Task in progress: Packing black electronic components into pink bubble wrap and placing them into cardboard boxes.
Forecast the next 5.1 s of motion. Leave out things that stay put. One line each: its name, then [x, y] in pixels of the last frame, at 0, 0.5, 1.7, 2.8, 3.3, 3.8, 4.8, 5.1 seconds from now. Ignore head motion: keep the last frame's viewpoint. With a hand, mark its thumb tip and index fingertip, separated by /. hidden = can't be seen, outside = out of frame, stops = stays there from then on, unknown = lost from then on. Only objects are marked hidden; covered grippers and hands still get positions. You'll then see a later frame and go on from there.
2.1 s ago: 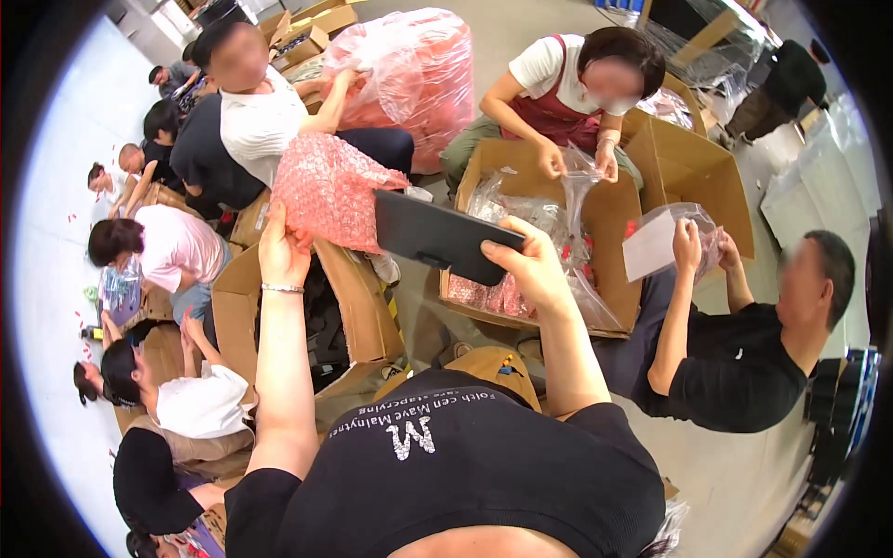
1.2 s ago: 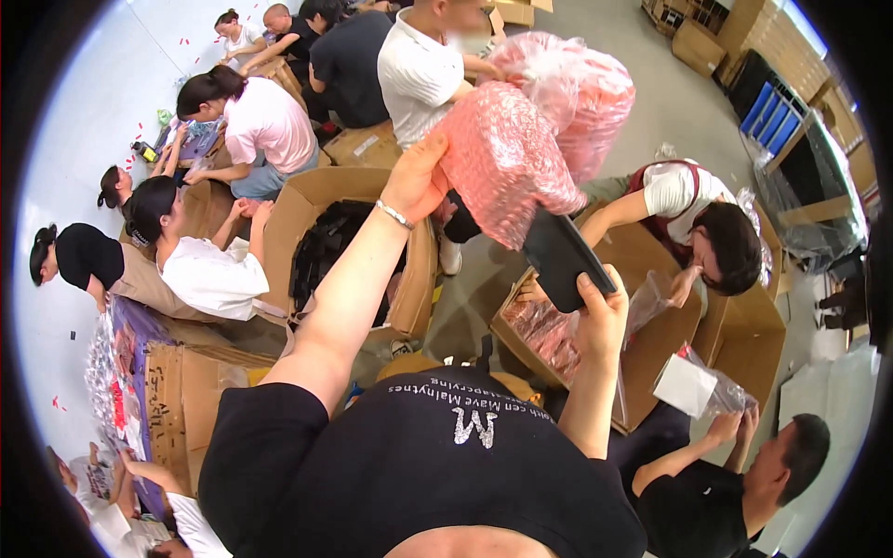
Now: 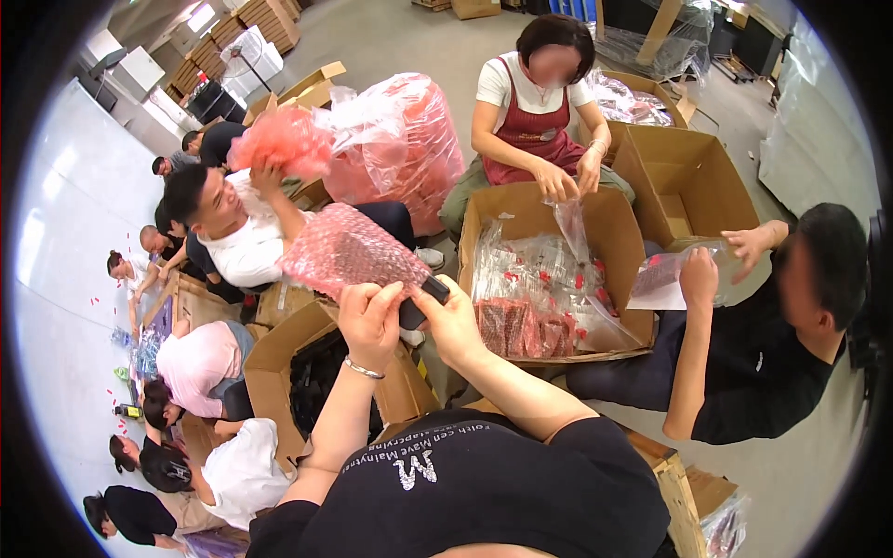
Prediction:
black flat plastic component: [393, 276] [433, 243] [462, 265] hidden hidden hidden hidden hidden
pink bubble wrap pouch: [352, 254] [415, 235] [436, 266] [514, 298] hidden hidden hidden hidden
black flat plastic component: hidden hidden hidden hidden hidden hidden [315, 415] [363, 362]
pink bubble wrap pouch: hidden hidden hidden hidden hidden hidden [279, 382] [299, 324]
left hand: [395, 297]/[398, 286] [419, 307]/[426, 295] [406, 289]/[414, 272] [418, 399]/[419, 399] [372, 434]/[374, 435] [388, 429]/[393, 435] [299, 407]/[297, 405] [322, 360]/[316, 353]
right hand: [414, 290]/[416, 291] [465, 255]/[465, 244] [501, 280]/[486, 268] [519, 316]/[528, 310] [457, 323]/[461, 321] [337, 400]/[332, 403] [315, 413]/[317, 400] [376, 354]/[383, 355]

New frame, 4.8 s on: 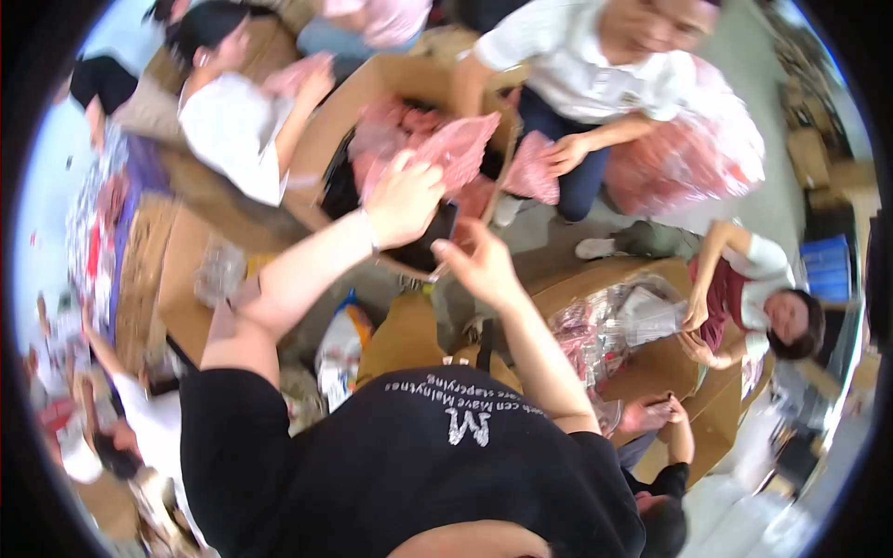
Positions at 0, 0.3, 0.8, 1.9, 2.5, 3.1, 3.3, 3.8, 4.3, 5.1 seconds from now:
black flat plastic component: [435, 232] [554, 286] [660, 346] [634, 335] [669, 369] [680, 366] [692, 368] [705, 366] [684, 364] [549, 330]
pink bubble wrap pouch: [449, 153] [591, 199] [648, 252] [654, 305] [677, 302] [708, 354] [691, 351] [685, 355] [660, 369] [547, 334]
left hand: [433, 201]/[431, 195] [552, 249]/[557, 234] [603, 296]/[620, 293] [600, 350]/[608, 358] [674, 322]/[671, 309] [662, 375]/[670, 374] [645, 404]/[657, 403] [655, 365]/[646, 358] [691, 350]/[700, 325] [545, 302]/[561, 302]
right hand: [446, 237]/[458, 223] [573, 302]/[570, 303] [670, 382]/[662, 377] [627, 356]/[620, 346] [649, 395]/[649, 379] [662, 390]/[659, 377] [659, 383]/[661, 372] [671, 398]/[682, 383] [662, 399]/[666, 385] [568, 360]/[570, 345]

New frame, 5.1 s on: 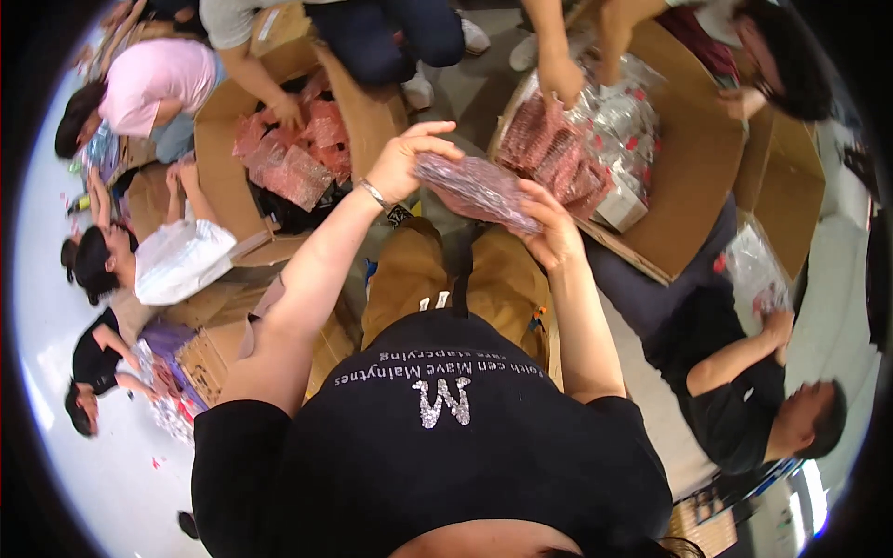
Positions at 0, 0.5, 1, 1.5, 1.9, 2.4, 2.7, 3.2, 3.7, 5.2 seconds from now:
pink bubble wrap pouch: [477, 191] [581, 136] hidden hidden hidden hidden hidden hidden hidden hidden
black flat plastic component: hidden hidden hidden hidden [322, 168] [241, 175] [249, 221] [274, 190] [290, 155] [459, 140]
pink bubble wrap pouch: [297, 177] [297, 177] [307, 169] [312, 171] [253, 198] [283, 208] [256, 241] [194, 198] [285, 150] [458, 134]
left hand: [444, 162]/[458, 149] [320, 239]/[322, 233] [323, 184]/[325, 178] [327, 184]/[328, 183] [268, 198]/[263, 204] [275, 226]/[276, 222] [265, 251]/[261, 258] [221, 216]/[220, 225] [341, 205]/[327, 204] [392, 183]/[395, 155]
right hand: [530, 200]/[526, 179] [559, 158]/[571, 160] [353, 191]/[349, 184] [359, 202]/[358, 199] [327, 165]/[331, 159] [266, 170]/[262, 160] [272, 216]/[265, 203] [326, 197]/[319, 177] [341, 163]/[341, 173] [533, 116]/[522, 119]

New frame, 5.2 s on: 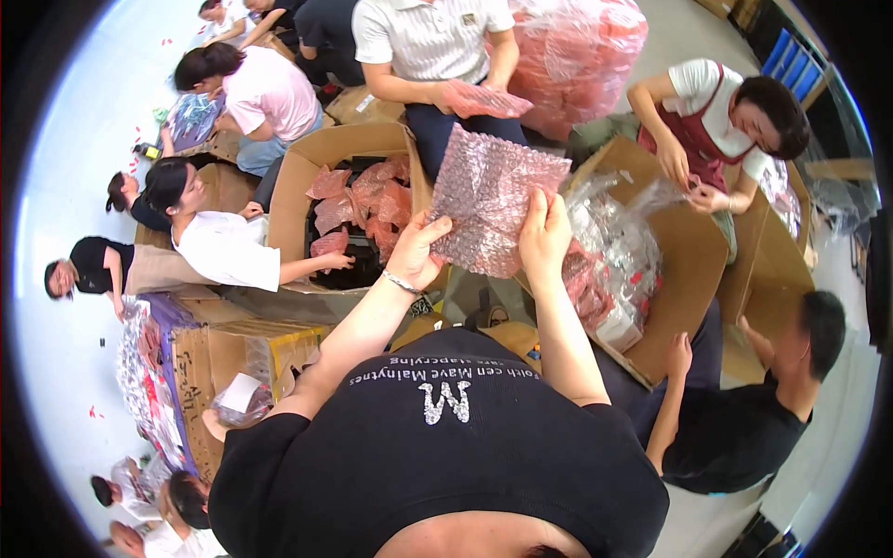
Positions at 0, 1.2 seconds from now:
pink bubble wrap pouch: [495, 199] [571, 274]
left hand: [449, 218]/[454, 205] [395, 323]/[400, 328]
right hand: [540, 193]/[534, 197] [551, 276]/[563, 284]

